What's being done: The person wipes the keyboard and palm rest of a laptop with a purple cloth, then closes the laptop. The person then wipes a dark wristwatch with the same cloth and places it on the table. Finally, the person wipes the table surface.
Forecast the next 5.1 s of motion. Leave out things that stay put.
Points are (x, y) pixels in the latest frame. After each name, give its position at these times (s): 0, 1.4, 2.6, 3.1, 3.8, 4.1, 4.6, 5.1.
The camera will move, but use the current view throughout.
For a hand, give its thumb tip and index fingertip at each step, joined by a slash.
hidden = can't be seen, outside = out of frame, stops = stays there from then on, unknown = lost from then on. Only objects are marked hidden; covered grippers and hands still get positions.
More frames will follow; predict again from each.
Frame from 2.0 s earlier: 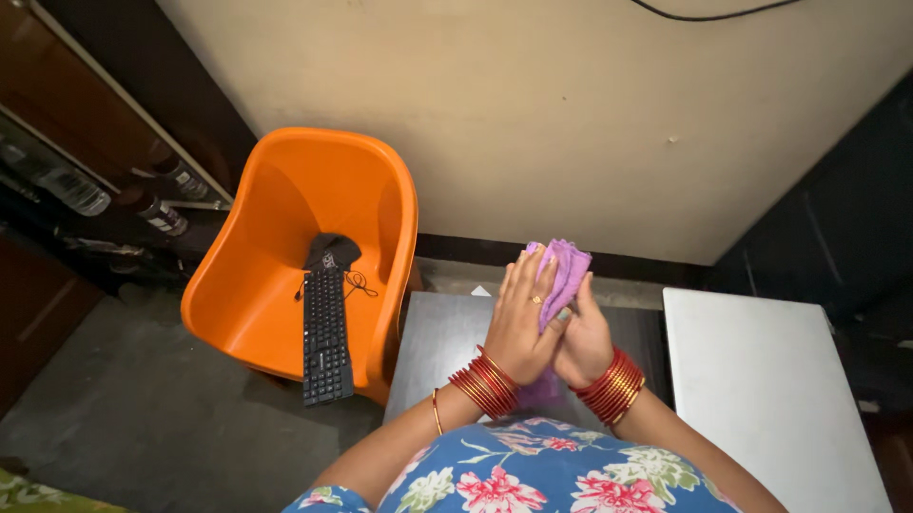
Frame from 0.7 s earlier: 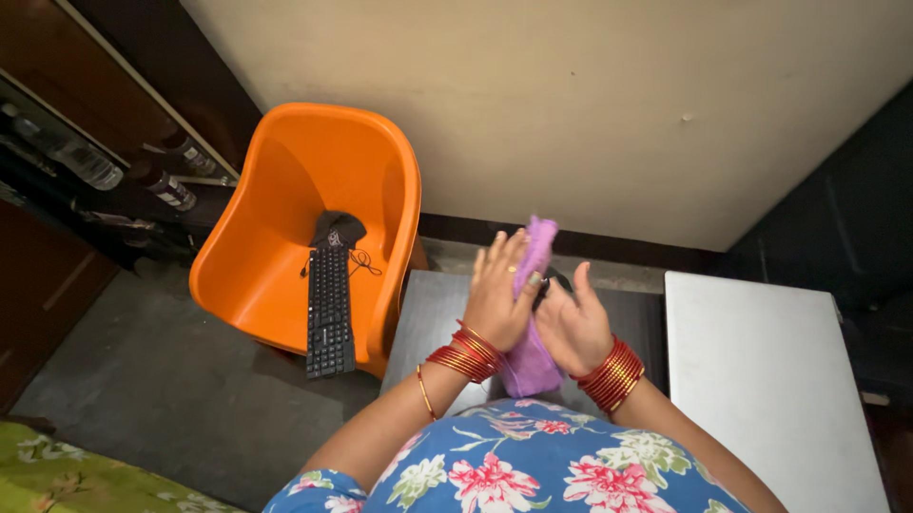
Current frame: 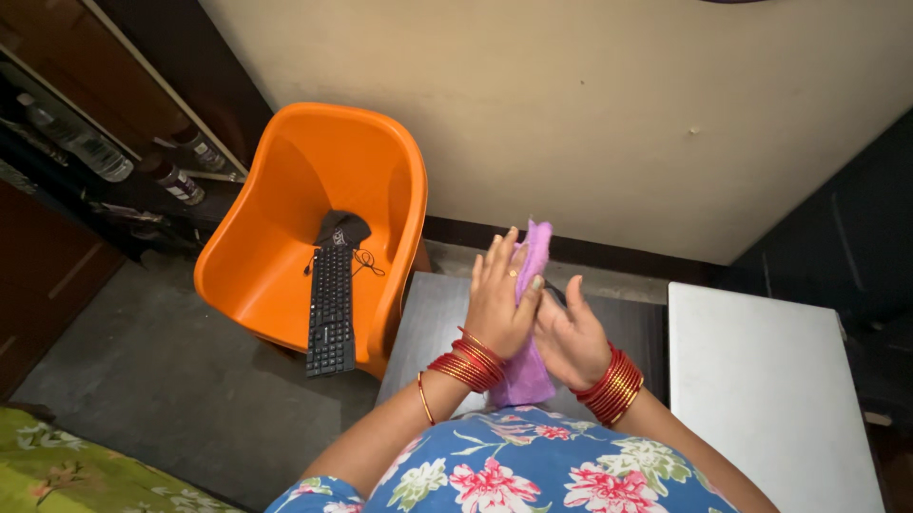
purple cloth: (528, 313) (577, 307) (540, 325) (571, 291) (580, 295) (538, 306) (552, 283) (570, 318)
black wristwatch: (551, 295) hidden (558, 289) (556, 291) (552, 294) (550, 295) (578, 254) (555, 283)
left hand: (540, 282)/(527, 243) (589, 351)/(580, 290) (551, 286)/(540, 238) (585, 327)/(580, 272) (576, 329)/(581, 276) (542, 267)/(534, 231) (555, 306)/(555, 271) (569, 330)/(568, 306)
right hand: (580, 277)/(509, 271) (619, 268)/(550, 258) (608, 276)/(524, 277) (620, 266)/(544, 254) (630, 269)/(549, 261) (627, 261)/(530, 264) (620, 263)/(529, 263) (624, 260)/(550, 254)

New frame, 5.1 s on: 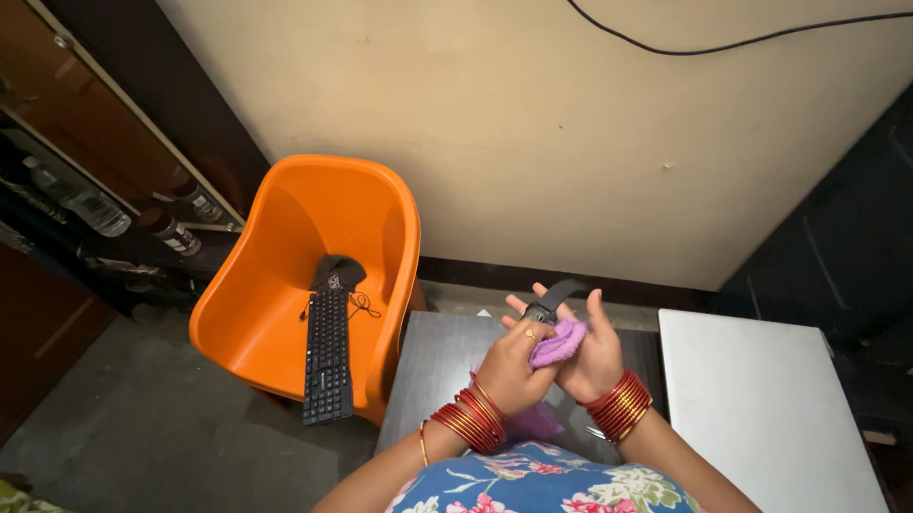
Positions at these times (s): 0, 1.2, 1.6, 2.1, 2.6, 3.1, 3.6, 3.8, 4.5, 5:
purple cloth: (555, 348) (528, 323) (551, 347) (546, 338) (541, 334) (546, 339) (543, 340) (548, 348) (530, 329) (543, 338)
left hand: (554, 359)/(552, 336) (526, 335)/(526, 310) (546, 361)/(556, 337) (539, 355)/(547, 326) (535, 349)/(543, 323) (543, 355)/(548, 325) (537, 354)/(543, 327) (534, 361)/(545, 334) (523, 340)/(530, 311) (531, 353)/(542, 326)
right hand: (602, 289)/(533, 286) (589, 291)/(525, 290) (592, 290)/(528, 288) (589, 291)/(525, 290) (580, 296)/(518, 295) (582, 294)/(516, 296) (583, 293)/(520, 292) (592, 290)/(529, 286) (583, 295)/(523, 287) (592, 291)/(528, 284)

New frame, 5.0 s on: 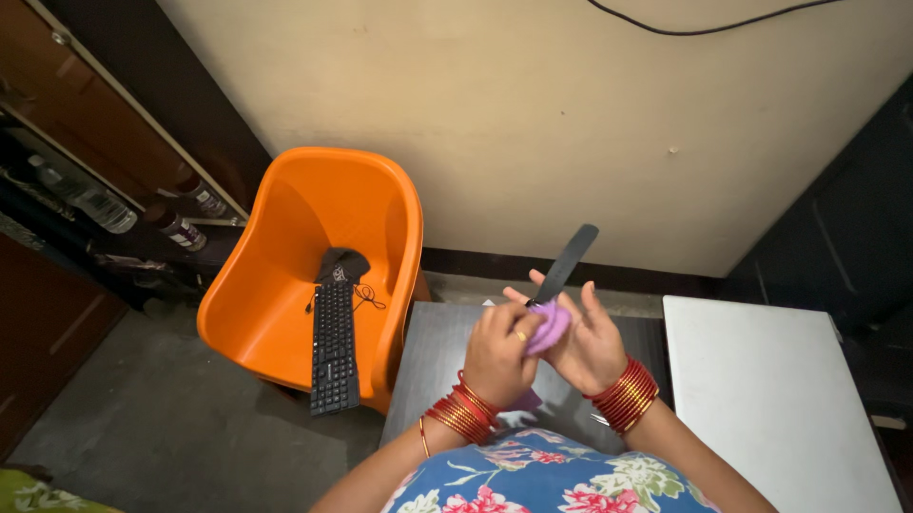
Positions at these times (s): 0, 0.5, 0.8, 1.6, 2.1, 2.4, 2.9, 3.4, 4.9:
purple cloth: (545, 329) (549, 343) (544, 327) (551, 341) (556, 344) (534, 320) (531, 318) (531, 326) (508, 319)
left hand: (534, 344)/(544, 316) (536, 354)/(547, 329) (539, 340)/(544, 314) (539, 351)/(548, 326) (545, 357)/(556, 331) (528, 334)/(532, 304) (524, 331)/(530, 301) (520, 338)/(528, 310) (502, 330)/(505, 300)
right hand: (594, 280)/(530, 275) (596, 277)/(530, 274) (573, 287)/(514, 286) (590, 279)/(520, 278) (589, 281)/(520, 282) (587, 282)/(522, 279) (591, 279)/(522, 276) (595, 277)/(526, 274) (568, 287)/(503, 280)

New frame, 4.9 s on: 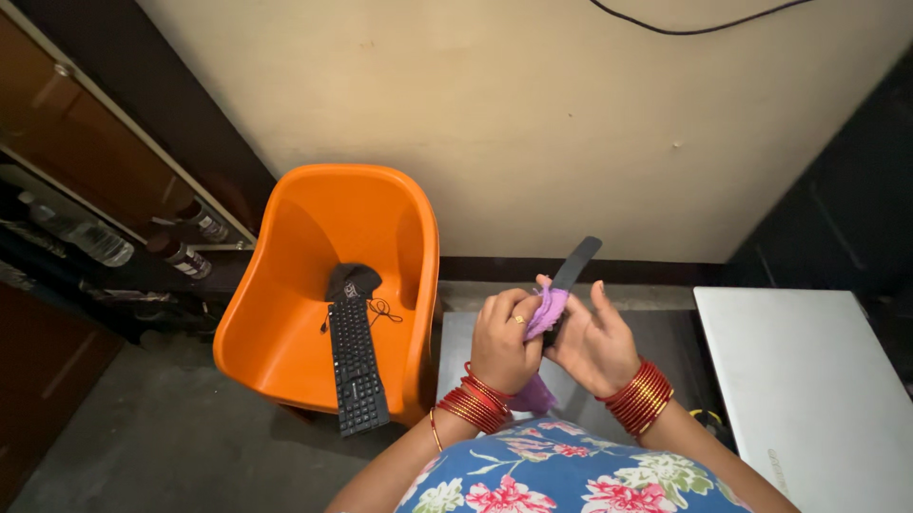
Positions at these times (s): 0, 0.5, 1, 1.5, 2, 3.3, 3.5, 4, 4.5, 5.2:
purple cloth: (544, 316) (568, 328) (468, 306) (471, 302) (527, 345) (548, 322) (536, 321) (465, 309) (565, 293) (528, 335)
black wristwatch: (558, 295) (571, 297) (635, 290) (599, 290) (554, 333) (555, 350) (548, 348) (554, 352) (561, 264) (590, 293)
left hand: (538, 328)/(539, 298) (556, 345)/(565, 311) (433, 260)/(425, 254) (438, 263)/(447, 255) (549, 312)/(545, 301) (550, 320)/(536, 308) (538, 313)/(522, 309) (451, 255)/(445, 267) (571, 323)/(567, 279) (503, 279)/(519, 267)
right hand: (602, 280)/(534, 279) (628, 273)/(561, 269) (659, 265)/(633, 241) (601, 290)/(593, 247) (553, 326)/(532, 305) (533, 358)/(528, 346) (532, 363)/(527, 353) (533, 366)/(519, 331) (594, 259)/(542, 258) (614, 258)/(586, 247)

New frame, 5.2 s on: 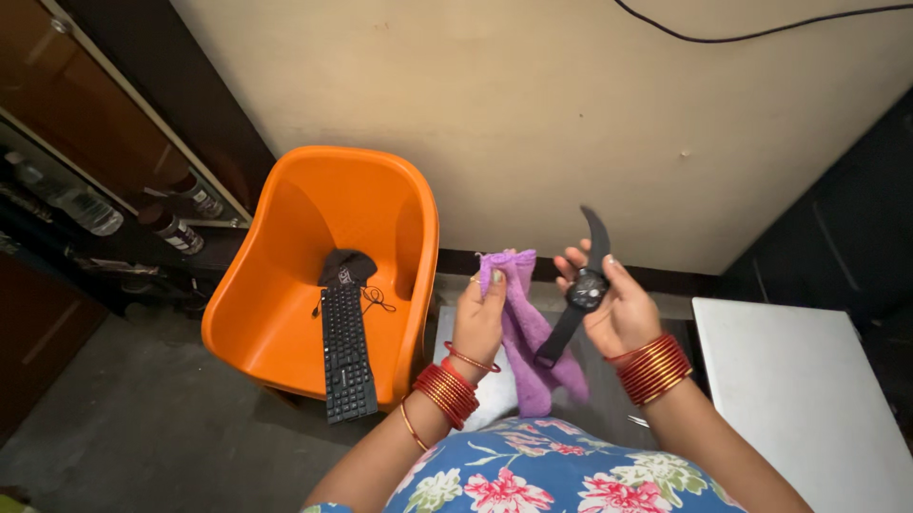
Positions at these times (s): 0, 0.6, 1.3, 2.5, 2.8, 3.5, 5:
purple cloth: (522, 331) (539, 348) (515, 345) (488, 298) (515, 312) (504, 333) (501, 353)
black wristwatch: (586, 291) (547, 295) (531, 315) (513, 311) (522, 304) (546, 287) (518, 312)
left hand: (500, 273)/(517, 262) (544, 310)/(538, 302) (529, 301)/(524, 284) (490, 281)/(483, 261) (535, 325)/(541, 300) (506, 334)/(512, 306) (516, 314)/(496, 298)
right hand: (612, 257)/(585, 245) (556, 284)/(532, 271) (547, 298)/(530, 279) (525, 325)/(520, 319) (541, 316)/(535, 307) (559, 300)/(554, 296) (527, 330)/(522, 323)

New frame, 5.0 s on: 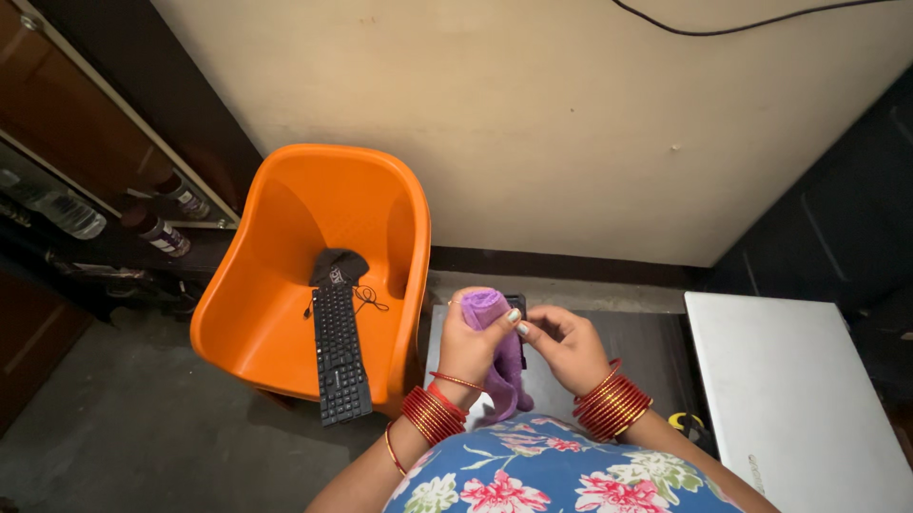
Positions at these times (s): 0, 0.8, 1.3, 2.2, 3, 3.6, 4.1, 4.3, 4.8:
purple cloth: (498, 353) (499, 308) (485, 320) (497, 350) (501, 355) (501, 358) (533, 315) (522, 328) (539, 322)
black wristwatch: (515, 312) (523, 303) (528, 291) (519, 311) (535, 325) (534, 325) (536, 301) (537, 292) hidden
left hand: (513, 314)/(492, 297) (513, 283)/(501, 261) (469, 264)/(461, 259) (507, 300)/(505, 282) (523, 313)/(522, 298) (516, 306)/(515, 295) (542, 325)/(543, 300) (543, 345)/(563, 320) (533, 326)/(546, 303)
right hand: (524, 329)/(519, 323) (524, 315)/(522, 305) (545, 309)/(537, 299) (534, 328)/(523, 317) (536, 325)/(521, 320) (536, 321)/(525, 321) (548, 312)/(532, 309) (563, 297)/(547, 304) (561, 304)/(539, 304)

